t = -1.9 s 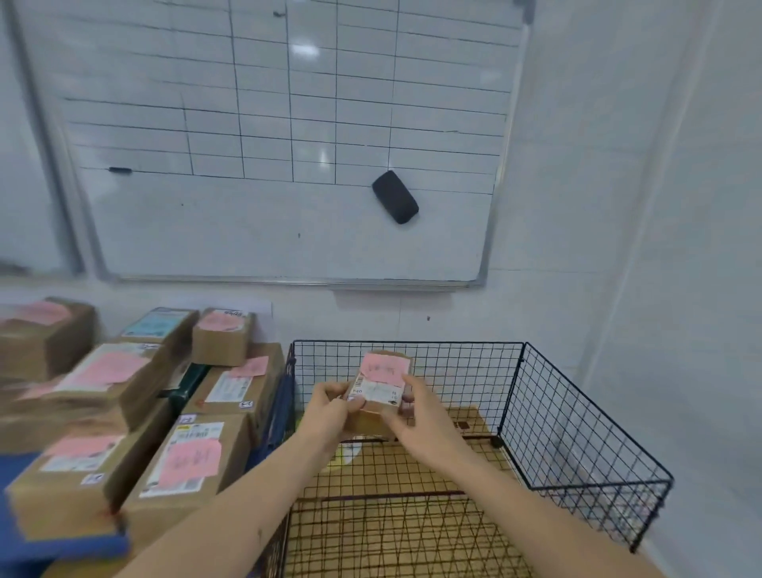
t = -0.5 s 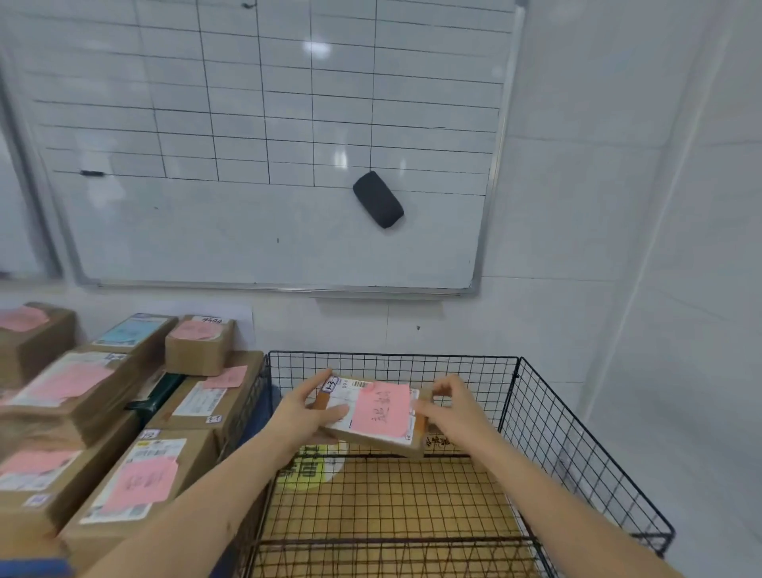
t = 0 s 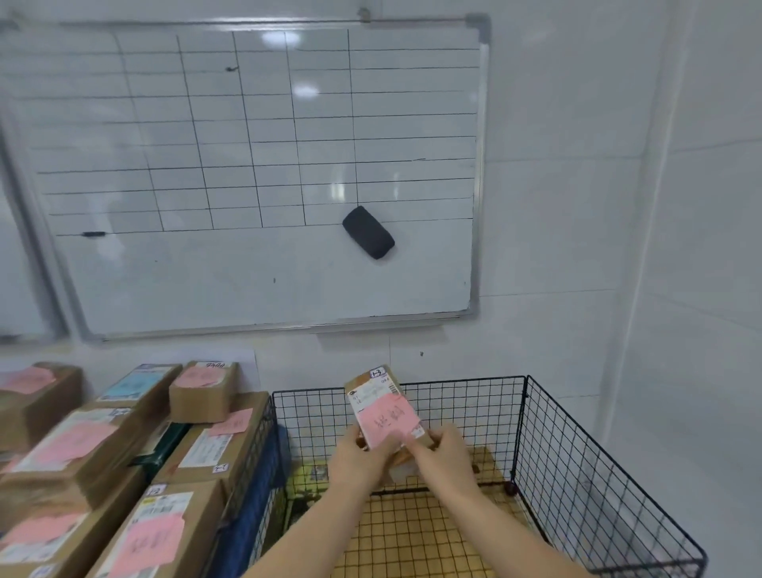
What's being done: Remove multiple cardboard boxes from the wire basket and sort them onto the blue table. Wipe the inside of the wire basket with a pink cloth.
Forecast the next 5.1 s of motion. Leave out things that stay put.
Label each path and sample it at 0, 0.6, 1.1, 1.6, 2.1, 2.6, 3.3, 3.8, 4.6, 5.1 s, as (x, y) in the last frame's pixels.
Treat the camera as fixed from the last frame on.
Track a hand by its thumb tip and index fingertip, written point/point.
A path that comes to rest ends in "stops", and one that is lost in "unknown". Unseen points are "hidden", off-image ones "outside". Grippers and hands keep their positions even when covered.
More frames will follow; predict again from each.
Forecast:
small flat cardboard box with pink note: (385, 414) (310, 401) (174, 407) (163, 433) (163, 439) (158, 457) stops
pink cloth: hidden hidden outside outside outside outside outside outside (235, 411) (330, 402)
left hand: (395, 436)/(373, 421) (297, 422)/(278, 399) (165, 431)/(151, 414) (154, 447)/(147, 431) (164, 452)/(158, 423) (76, 527)/(90, 476) outside outside (72, 437)/(95, 405) (228, 379)/(249, 361)
right hand: (406, 437)/(419, 437) (310, 455)/(347, 400) (159, 449)/(171, 410) (146, 465)/(146, 459) (157, 475)/(157, 461) (99, 518)/(133, 446) outside outside (97, 436)/(126, 406) (255, 372)/(268, 380)

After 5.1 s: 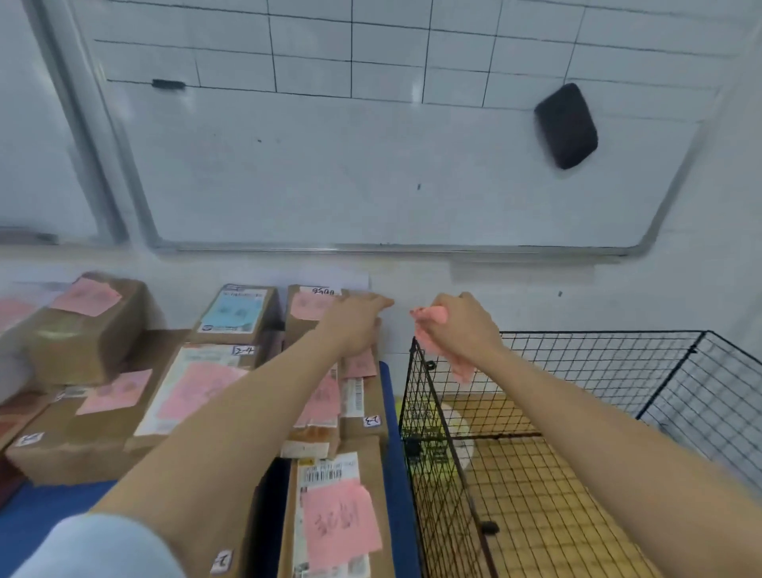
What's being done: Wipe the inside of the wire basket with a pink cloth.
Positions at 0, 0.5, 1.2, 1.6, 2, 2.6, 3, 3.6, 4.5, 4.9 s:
pink cloth: (438, 340) (436, 368) (440, 393) (433, 376) (444, 375) (444, 360) (447, 402) (475, 468) (452, 531) (518, 536)
left hand: (374, 316)/(391, 293) (423, 308)/(440, 301) (421, 332)/(438, 337) (435, 340)/(448, 328) (428, 337)/(441, 335) (428, 347)/(439, 341) (444, 358)/(447, 330) (445, 367)/(442, 327) (494, 435)/(446, 376) (500, 456)/(457, 377)
right hand: (412, 309)/(424, 320) (413, 326)/(417, 322) (414, 341)/(418, 335) (418, 359)/(425, 341) (420, 345)/(431, 334) (422, 330)/(434, 323) (420, 362)/(426, 350) (446, 446)/(468, 459) outside outside

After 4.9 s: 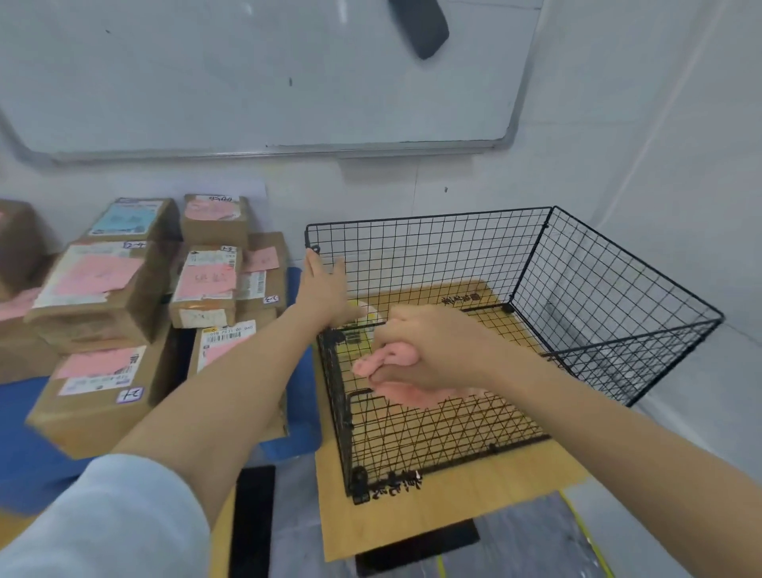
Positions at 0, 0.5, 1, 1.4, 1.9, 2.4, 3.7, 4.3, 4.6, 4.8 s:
pink cloth: (400, 373) (457, 374) (458, 373) (460, 371) (565, 357) (654, 336) (714, 271) (673, 283) (658, 275) (651, 270)
left hand: (368, 306)/(335, 252) (364, 312)/(336, 254) (368, 308)/(336, 252) (407, 308)/(377, 290) (421, 329)/(384, 313) (410, 336)/(377, 313) (412, 320)/(390, 273) (319, 292)/(277, 262) (341, 263)/(295, 236) (346, 268)/(299, 229)
right hand: (362, 368)/(376, 358) (425, 367)/(426, 361) (429, 365)/(432, 359) (427, 367)/(436, 360) (542, 360)/(528, 348) (633, 338)/(612, 325) (692, 257)/(692, 251) (651, 277)/(662, 277) (639, 269)/(649, 271) (635, 268)/(643, 269)

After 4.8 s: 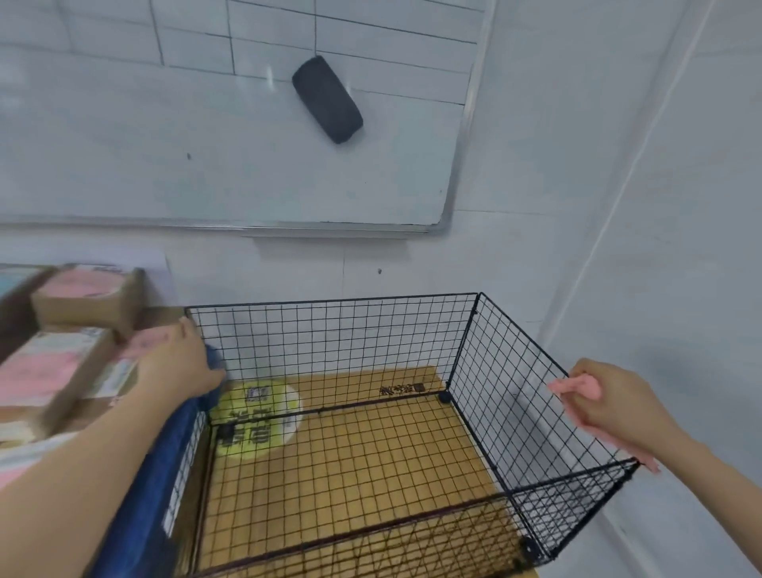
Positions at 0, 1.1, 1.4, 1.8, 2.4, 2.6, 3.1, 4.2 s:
pink cloth: (582, 399) (546, 367) (534, 354) (530, 350) (522, 341) (519, 339) (507, 329) (487, 307)
left hand: (228, 364)/(177, 313) (227, 369)/(182, 308) (227, 369)/(181, 308) (227, 368)/(181, 308) (224, 367)/(180, 308) (225, 368)/(183, 307) (224, 370)/(183, 308) (234, 336)/(181, 293)
right hand: (565, 393)/(572, 397) (533, 357)/(536, 355) (525, 345)/(527, 346) (522, 340)/(524, 343) (521, 331)/(519, 336) (515, 328)/(514, 331) (502, 321)/(500, 323) (480, 299)/(483, 301)

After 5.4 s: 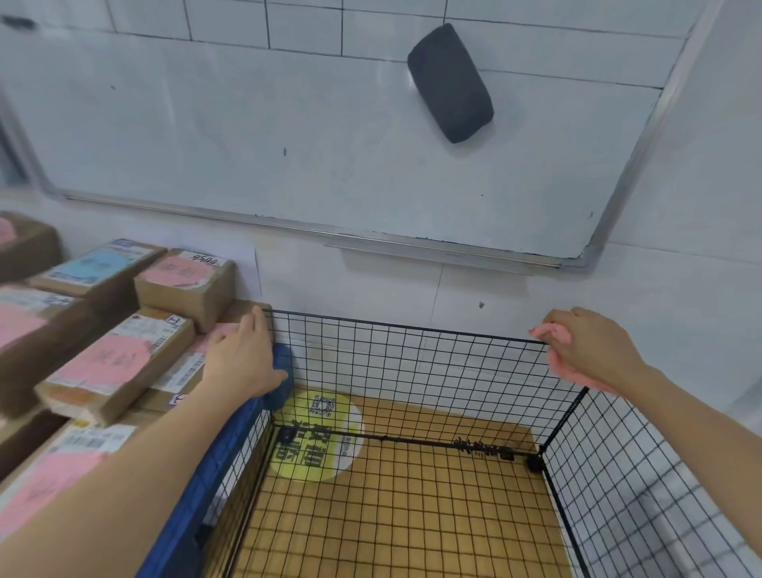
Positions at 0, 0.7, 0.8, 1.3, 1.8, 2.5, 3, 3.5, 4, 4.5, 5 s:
pink cloth: (561, 352) (395, 330) (372, 327) (273, 316) (298, 323) (292, 377) (279, 337) (441, 361) (561, 379) (538, 377) (436, 373)
left hand: (290, 365)/(255, 297) (278, 361)/(253, 298) (278, 361)/(254, 297) (269, 366)/(256, 304) (267, 357)/(253, 301) (266, 324)/(255, 305) (261, 297)/(276, 316) (271, 303)/(267, 307) (273, 307)/(262, 306) (270, 307)/(263, 313) (274, 308)/(265, 304)
right hand: (547, 333)/(543, 330) (376, 310)/(381, 306) (357, 308)/(361, 304) (266, 295)/(269, 294) (280, 301)/(292, 291) (279, 362)/(305, 351) (265, 327)/(282, 325) (441, 348)/(461, 337) (557, 360)/(595, 362) (520, 369)/(557, 362) (424, 369)/(461, 358)

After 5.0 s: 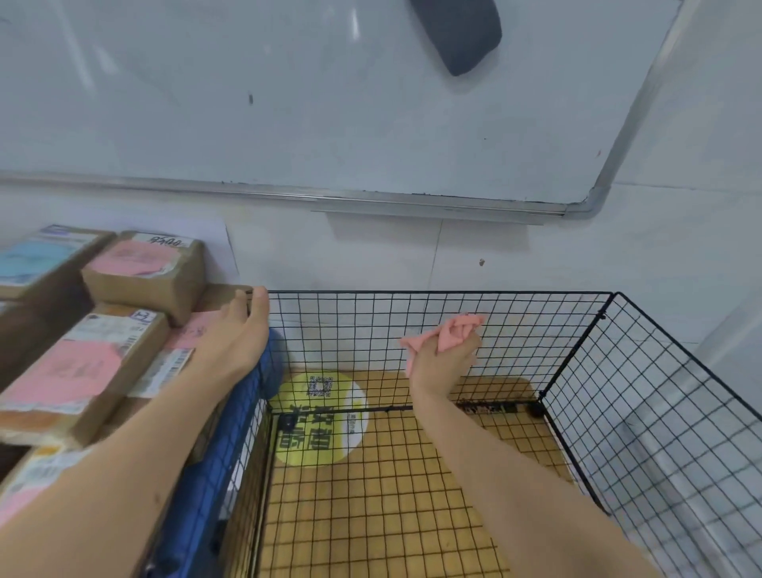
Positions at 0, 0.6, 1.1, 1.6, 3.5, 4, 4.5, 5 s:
pink cloth: (443, 338) (379, 341) (271, 354) (398, 361) (273, 396) (374, 408) (463, 418) (515, 412)
left hand: (265, 288)/(250, 285) (261, 293)/(242, 289) (258, 292)/(253, 308) (263, 291)/(244, 289) (270, 301)/(244, 291) (264, 301)/(247, 291) (277, 297)/(238, 291) (276, 297)/(241, 286)
right hand: (431, 336)/(467, 320) (356, 328)/(392, 327) (244, 348)/(256, 330) (390, 380)/(400, 349) (284, 407)/(284, 399) unknown

